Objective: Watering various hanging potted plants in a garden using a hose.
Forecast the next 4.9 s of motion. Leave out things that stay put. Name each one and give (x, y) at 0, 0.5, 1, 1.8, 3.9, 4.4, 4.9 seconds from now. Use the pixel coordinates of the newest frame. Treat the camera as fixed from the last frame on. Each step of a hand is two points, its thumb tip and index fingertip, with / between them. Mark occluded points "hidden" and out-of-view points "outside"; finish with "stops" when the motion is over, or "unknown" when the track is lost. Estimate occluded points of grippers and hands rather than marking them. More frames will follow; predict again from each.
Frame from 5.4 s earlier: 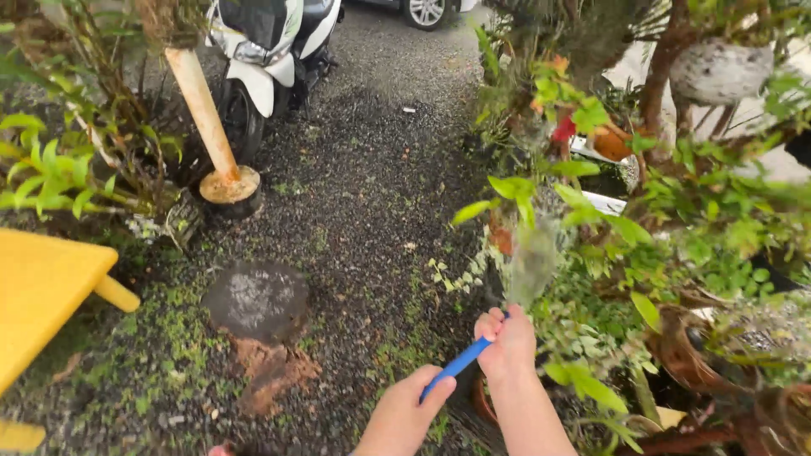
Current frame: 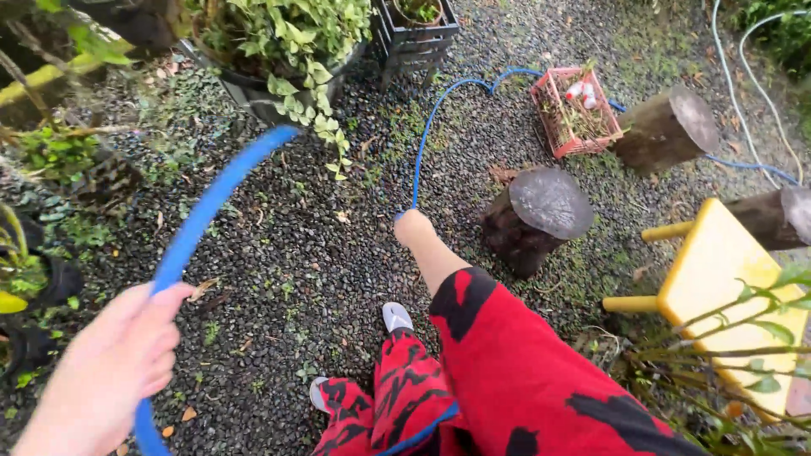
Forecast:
blue garden hose: (184, 241) (133, 201) (196, 300) (159, 273) (440, 96) (417, 10) outside
left hand: (171, 305)/(189, 301) (148, 262)/(168, 267) (173, 363)/(187, 360) (137, 349)/(155, 335) unknown
right hand: (406, 232)/(404, 232) outside (336, 351)/(347, 359) (426, 205)/(432, 215) outside outside outside

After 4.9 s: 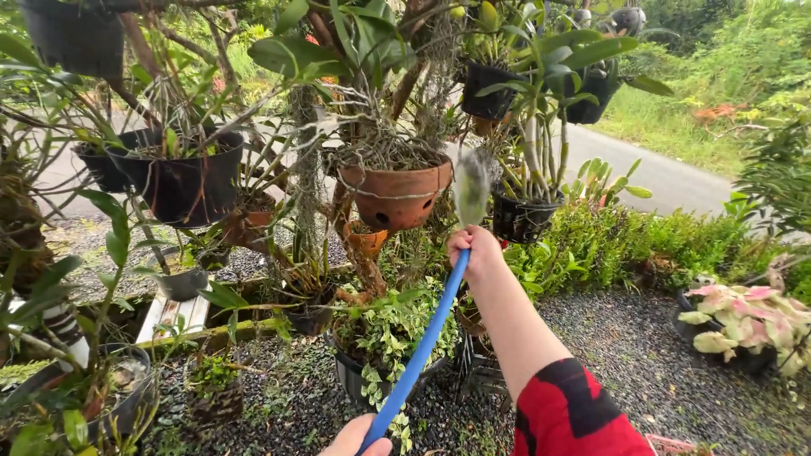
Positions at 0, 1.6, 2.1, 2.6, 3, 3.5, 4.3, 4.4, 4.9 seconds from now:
blue garden hose: (426, 345) (216, 301) (283, 283) (358, 300) (393, 296) (412, 290) (255, 283) (217, 271) outside
left hand: (394, 437)/(396, 428) outside/(108, 427) outside/(157, 418) outside/(216, 455) outside/(253, 425) outside/(269, 426) outside outside unknown
right hand: (468, 229)/(462, 225) (340, 19)/(331, 14) (381, 26)/(374, 20) (434, 33)/(419, 31) (449, 18)/(441, 19) (446, 21)/(441, 23) outside outside outside

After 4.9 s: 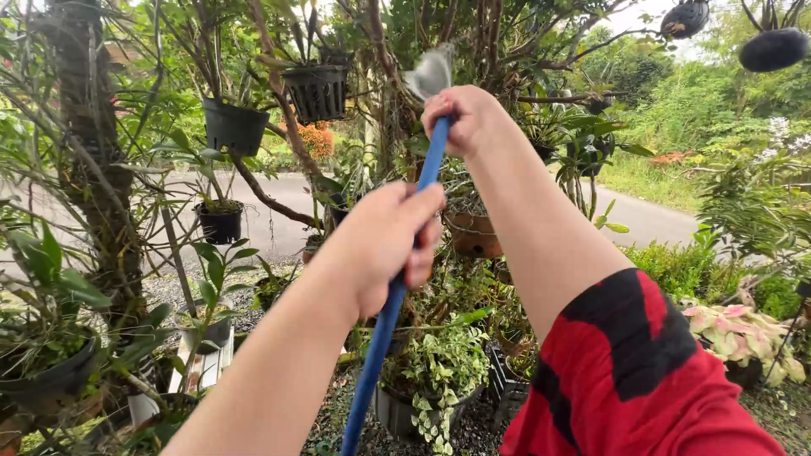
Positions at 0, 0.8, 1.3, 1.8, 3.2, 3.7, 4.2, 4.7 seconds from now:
blue garden hose: (430, 167) (468, 149) (482, 142) (506, 126) (662, 173) (708, 159) (693, 165) (706, 174)
left hand: (441, 194)/(437, 213) (448, 156)/(455, 178) (449, 157)/(452, 178) (470, 140)/(476, 155) (658, 188)/(669, 202) (730, 181)/(746, 190) (725, 182)/(734, 192) (739, 192)/(748, 202)
right hand: (438, 102)/(433, 97) (460, 117)/(471, 109) (472, 102)/(488, 96) (511, 87)/(516, 83) (662, 126)/(666, 125) (686, 101)/(691, 106) (665, 111)/(671, 116) (677, 119)/(684, 125)

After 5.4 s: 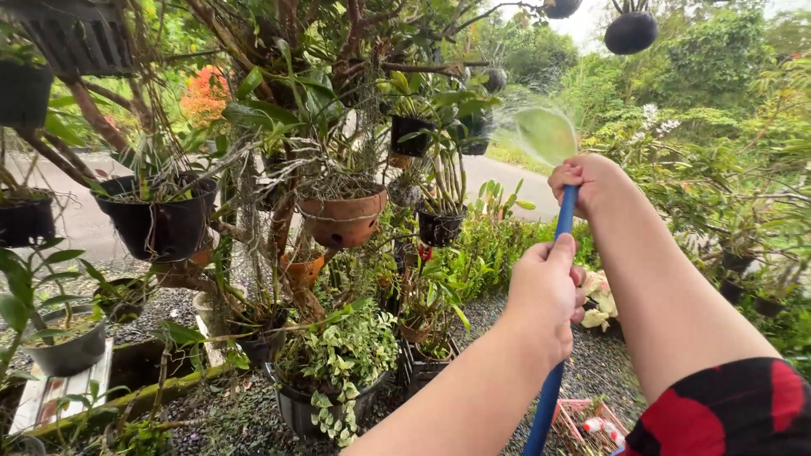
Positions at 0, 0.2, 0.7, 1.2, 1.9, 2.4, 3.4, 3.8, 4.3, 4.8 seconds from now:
blue garden hose: (565, 215) (566, 219) (532, 226) (446, 238) (368, 349) (337, 426) (236, 354) (296, 376) (306, 349) (327, 326)
left hand: (566, 240)/(581, 250) (563, 244)/(578, 253) (511, 258)/(529, 271) (387, 277)/(417, 298) (235, 437)/outside outside (101, 446)/outside (204, 453)/outside (225, 422)/(224, 452) (265, 394)/(274, 419)
right hand: (563, 165)/(565, 167) (564, 163)/(565, 164) (541, 166)/(543, 169) (459, 159)/(462, 165) (425, 232)/(419, 239) (400, 307)/(398, 315) (277, 234)/(265, 234) (329, 269)/(317, 273) (330, 244)/(326, 253) (339, 228)/(336, 236)

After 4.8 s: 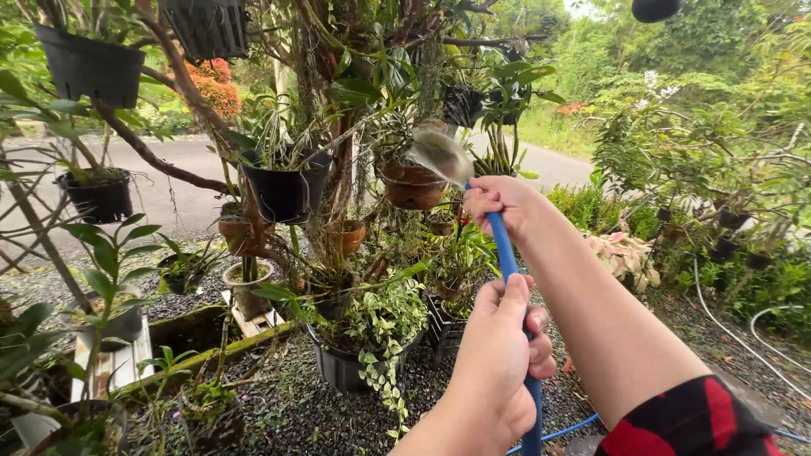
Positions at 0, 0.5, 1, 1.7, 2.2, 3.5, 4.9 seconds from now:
blue garden hose: (503, 248) (514, 285) (573, 252) (598, 236) (566, 244) (434, 281) (181, 164)
left hand: (515, 277)/(529, 290) (536, 311)/(552, 320) (600, 291)/(615, 300) (625, 273)/(642, 282) (595, 278)/(610, 289) (416, 325)/(429, 340) (73, 245)/(103, 261)
right hand: (471, 183)/(473, 188) (461, 221)/(452, 225) (528, 172)/(518, 172) (570, 157)/(578, 169) (515, 160)/(526, 172) (434, 201)/(432, 206) (194, 36)/(182, 47)

